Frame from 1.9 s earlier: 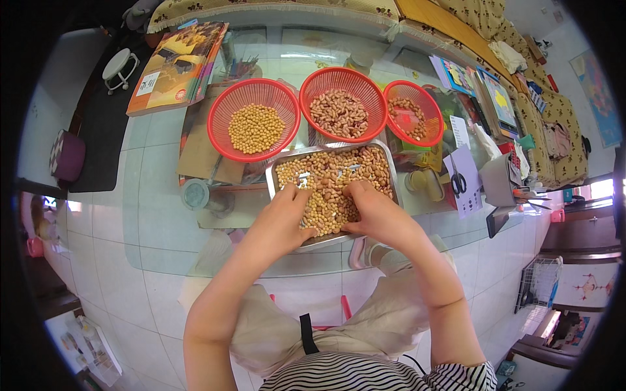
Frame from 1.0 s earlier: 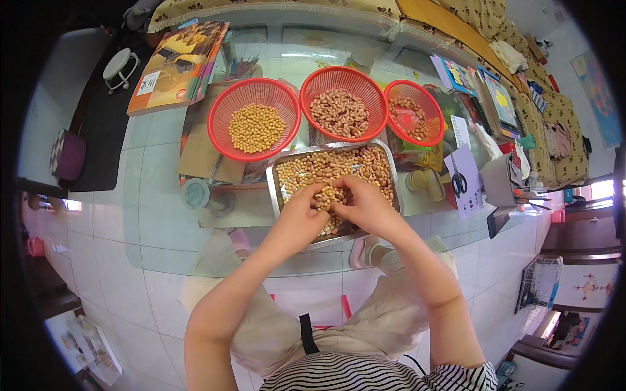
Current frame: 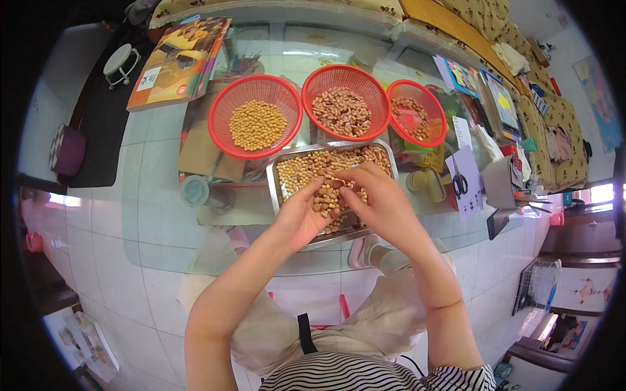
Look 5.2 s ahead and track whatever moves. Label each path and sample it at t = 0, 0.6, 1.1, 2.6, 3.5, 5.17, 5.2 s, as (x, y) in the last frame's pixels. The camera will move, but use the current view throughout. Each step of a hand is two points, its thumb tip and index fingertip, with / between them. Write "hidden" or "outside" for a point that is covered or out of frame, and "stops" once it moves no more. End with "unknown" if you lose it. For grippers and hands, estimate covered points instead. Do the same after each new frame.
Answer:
handful of mixed beans: (327, 199) (327, 199) (317, 196) (316, 193) (315, 196) (300, 191) (300, 191)
left hand: (317, 179)/(333, 177) (319, 180)/(338, 181) (309, 177)/(325, 170) (307, 175)/(326, 168) (308, 176)/(328, 166) (289, 174)/(309, 166) (289, 174)/(309, 166)
right hand: (348, 191)/(344, 175) (355, 155)/(356, 149) (334, 190)/(332, 171) (349, 157)/(322, 159) (345, 164)/(323, 162) (334, 159)/(317, 138) (331, 155)/(314, 135)

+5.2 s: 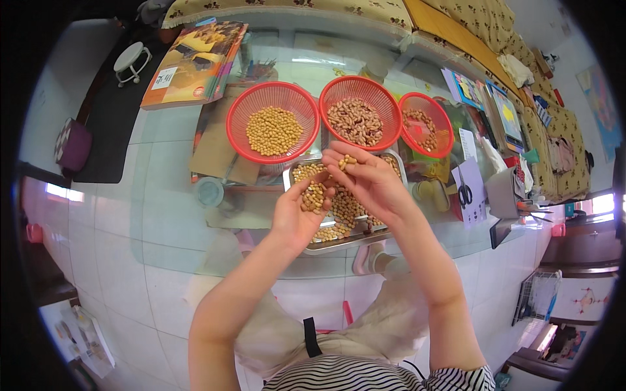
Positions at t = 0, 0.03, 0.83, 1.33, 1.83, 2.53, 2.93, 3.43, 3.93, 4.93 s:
small bunch of yellow soybeans: (346, 161) (343, 158) (299, 124) (413, 122) (420, 142) (346, 133) (336, 132) (324, 131) (312, 131) hidden
right hand: (350, 167)/(334, 146) (347, 163)/(330, 143) (304, 103)/(285, 109) (421, 109)/(415, 123) (428, 134)/(412, 123) (350, 126)/(333, 117) (309, 116)/(297, 115) (306, 110)/(290, 118) (311, 133)/(295, 119) (305, 131)/(293, 116)

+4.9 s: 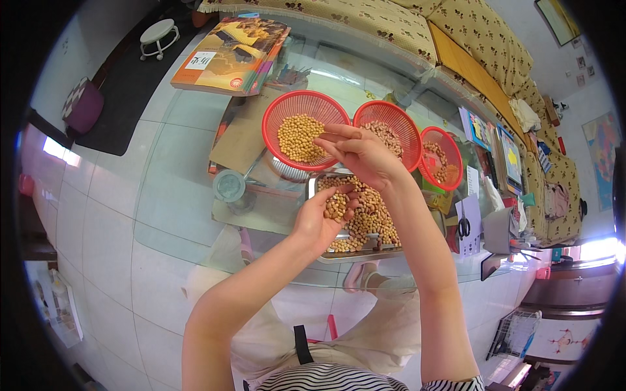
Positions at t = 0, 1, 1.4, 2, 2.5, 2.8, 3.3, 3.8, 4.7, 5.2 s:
handful of mixed beans: (336, 205) (336, 206) (336, 208) (327, 221) (327, 214) (331, 210) (335, 207) (336, 209) stops
left hand: (331, 188)/(349, 188) (331, 189)/(349, 189) (331, 190)/(348, 189) (322, 203)/(341, 205) (323, 197)/(341, 198) (326, 193)/(345, 192) (328, 190)/(348, 189) (331, 194)/(354, 189) stops
right hand: (337, 145)/(325, 128) (334, 130)/(325, 122) (323, 140)/(315, 127) (312, 165)/(303, 160) (313, 154)/(311, 149) (400, 129)/(404, 122) (407, 188)/(413, 176) (338, 234)/(340, 218) (444, 170)/(450, 163) (358, 219)/(357, 202)

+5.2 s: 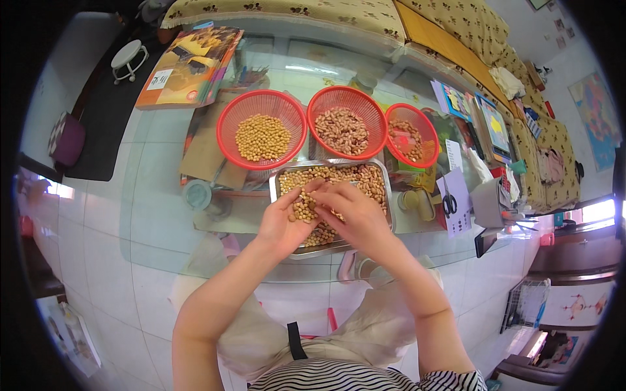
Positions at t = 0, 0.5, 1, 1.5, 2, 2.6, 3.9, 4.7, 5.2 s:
right hand: (322, 212)/(317, 195) (316, 216)/(315, 204) (446, 145)/(452, 138) (435, 145)/(436, 141) (304, 232)/(300, 215) (325, 207)/(320, 187) (322, 207)/(319, 194) (345, 122)/(342, 116) (364, 113)/(365, 105)

